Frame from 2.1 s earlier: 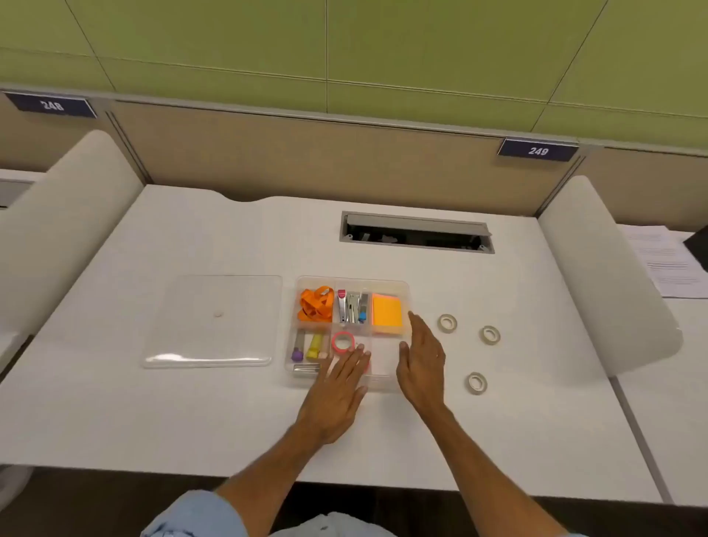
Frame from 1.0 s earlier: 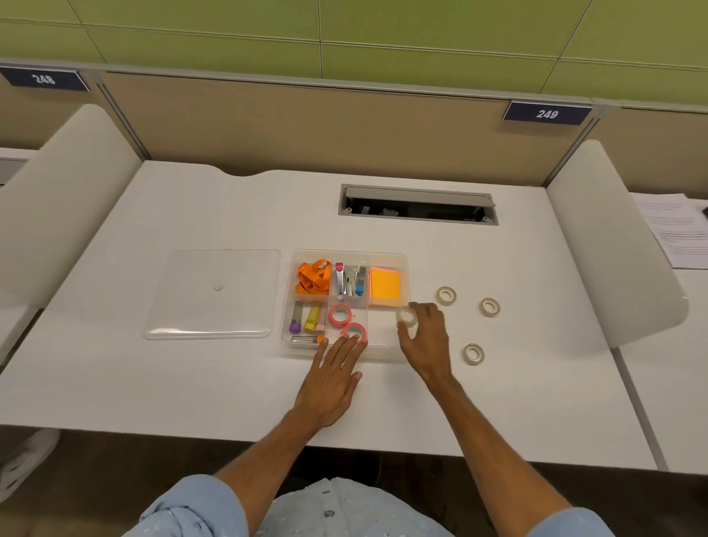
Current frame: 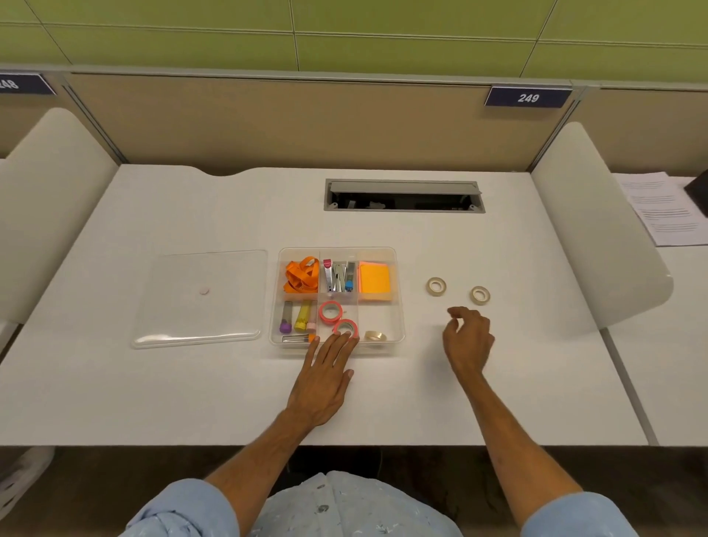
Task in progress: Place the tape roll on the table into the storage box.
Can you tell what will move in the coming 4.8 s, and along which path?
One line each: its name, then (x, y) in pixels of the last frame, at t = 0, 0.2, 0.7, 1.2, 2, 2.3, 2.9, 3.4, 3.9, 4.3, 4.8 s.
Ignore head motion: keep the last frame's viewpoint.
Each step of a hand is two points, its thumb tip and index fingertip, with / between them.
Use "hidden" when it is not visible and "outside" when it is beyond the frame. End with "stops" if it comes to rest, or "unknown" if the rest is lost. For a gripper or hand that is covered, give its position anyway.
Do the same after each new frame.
small clear tape roll: (465, 340) (465, 339) (452, 332) (395, 323) (371, 325) stops
small clear tape roll: (436, 286) (436, 286) (436, 286) (436, 286) (436, 286) (437, 285) (425, 321) (399, 304) (390, 325) (382, 311) (382, 311)
right hand: (459, 327)/(452, 315) (461, 345)/(464, 328) (449, 339)/(455, 323) (391, 326)/(393, 313) (429, 307)/(424, 295) (432, 317)/(438, 287) (433, 325)/(434, 317) (398, 314)/(402, 288) (392, 328)/(389, 300) (450, 306)/(450, 286) (471, 322)/(472, 300)

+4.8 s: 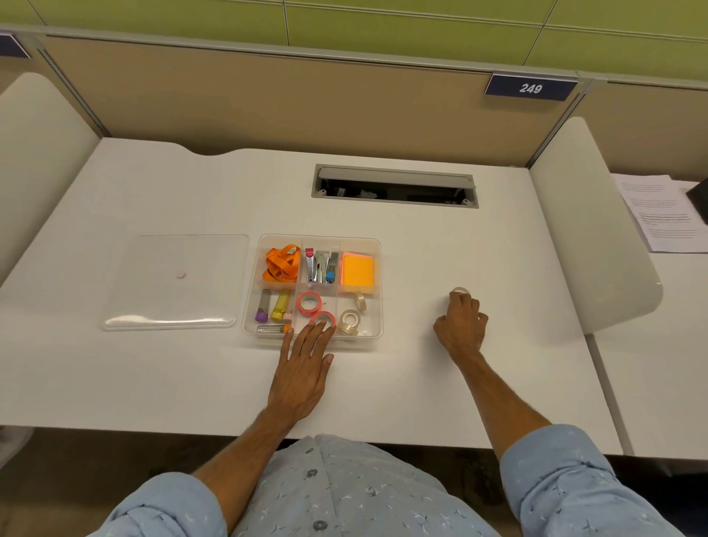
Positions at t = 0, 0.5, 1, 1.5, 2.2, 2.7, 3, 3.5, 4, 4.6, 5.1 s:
small clear tape roll: (460, 295) (433, 318) (375, 312) hidden hidden (360, 327) (361, 327) (360, 327) (363, 313) (361, 301) (359, 302)
right hand: (452, 321)/(456, 298) (435, 327)/(442, 314) (370, 322)/(375, 303) (360, 318)/(354, 306) (354, 315)/(349, 299) (367, 321)/(362, 306) (364, 322)/(365, 309) (362, 319)/(366, 309) (370, 301)/(373, 296) (358, 309)/(365, 299) (356, 310)/(361, 298)

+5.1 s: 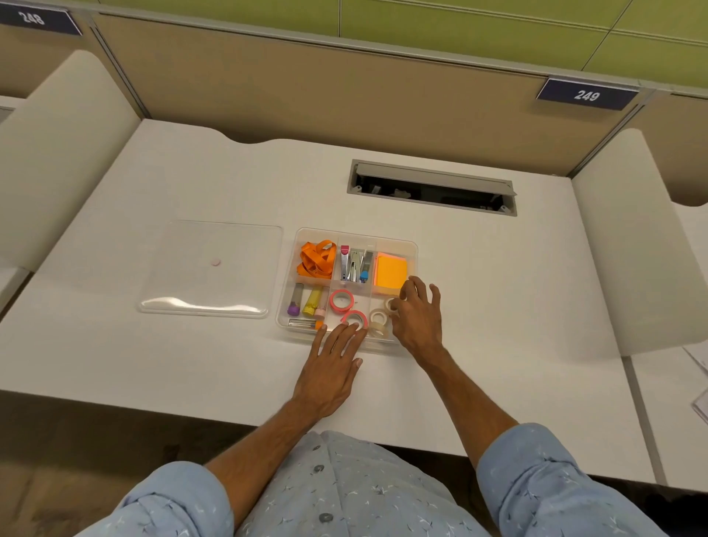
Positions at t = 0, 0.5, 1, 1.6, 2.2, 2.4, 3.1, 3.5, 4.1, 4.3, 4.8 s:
small clear tape roll: (378, 318) (378, 318) (379, 317) (379, 317) (379, 317) (378, 316) (379, 316) (391, 325) hidden hidden hidden
right hand: (391, 312)/(395, 301) (393, 314)/(397, 299) (383, 323)/(384, 318) (404, 322)/(401, 314) (392, 323)/(393, 317) (380, 320)/(385, 311) (381, 316)/(385, 315) (400, 329)/(398, 326) (390, 328)/(382, 317) stops

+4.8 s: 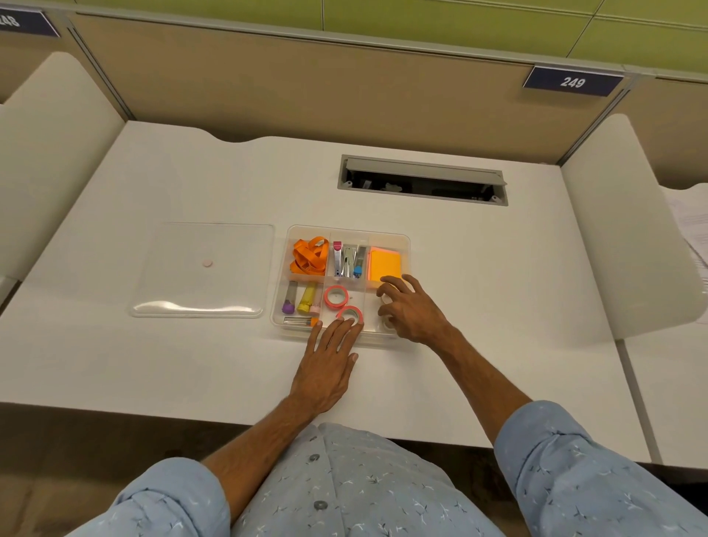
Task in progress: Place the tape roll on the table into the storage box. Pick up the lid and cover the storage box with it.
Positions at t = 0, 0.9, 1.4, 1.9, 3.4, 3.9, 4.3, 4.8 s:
clear plastic lid: (207, 267) (207, 267) (207, 267) (201, 266) (167, 234) (259, 244) (327, 271) (345, 279)
left hand: (357, 352)/(357, 323) (357, 354)/(356, 322) (289, 330)/(284, 298) (196, 322)/(185, 294) (107, 213)/(64, 180) (177, 240)/(173, 224) (251, 269)/(252, 245) (281, 280)/(280, 257)
right hand: (386, 320)/(380, 310) (382, 310)/(372, 294) (322, 281)/(307, 269) (229, 313)/(229, 301) (246, 221)/(241, 227) (330, 238)/(334, 233) (399, 265)/(399, 258) (417, 282)/(418, 273)

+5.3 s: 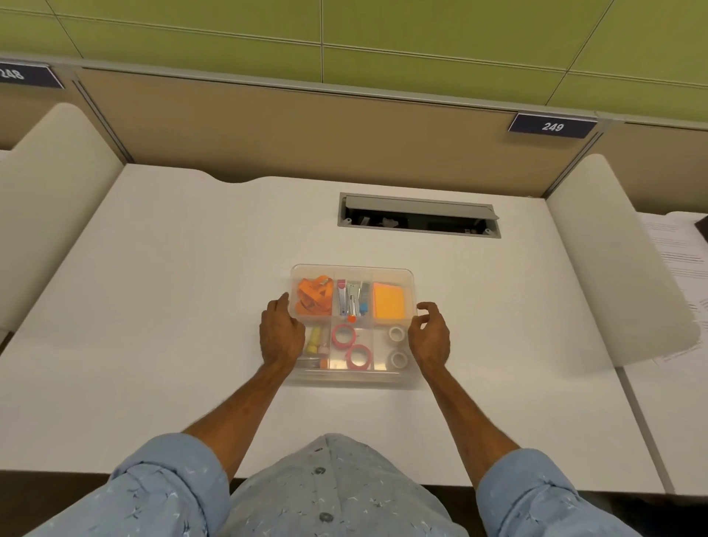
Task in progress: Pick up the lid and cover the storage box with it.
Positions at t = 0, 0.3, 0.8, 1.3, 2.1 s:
left hand: (290, 322)/(286, 300) (309, 322)/(295, 301) (317, 330)/(296, 303) (318, 324)/(298, 300) (322, 286)/(312, 261)
right hand: (422, 319)/(422, 307) (401, 317)/(409, 297) (387, 323)/(409, 299) (388, 319)/(410, 295) (378, 286)/(392, 263)

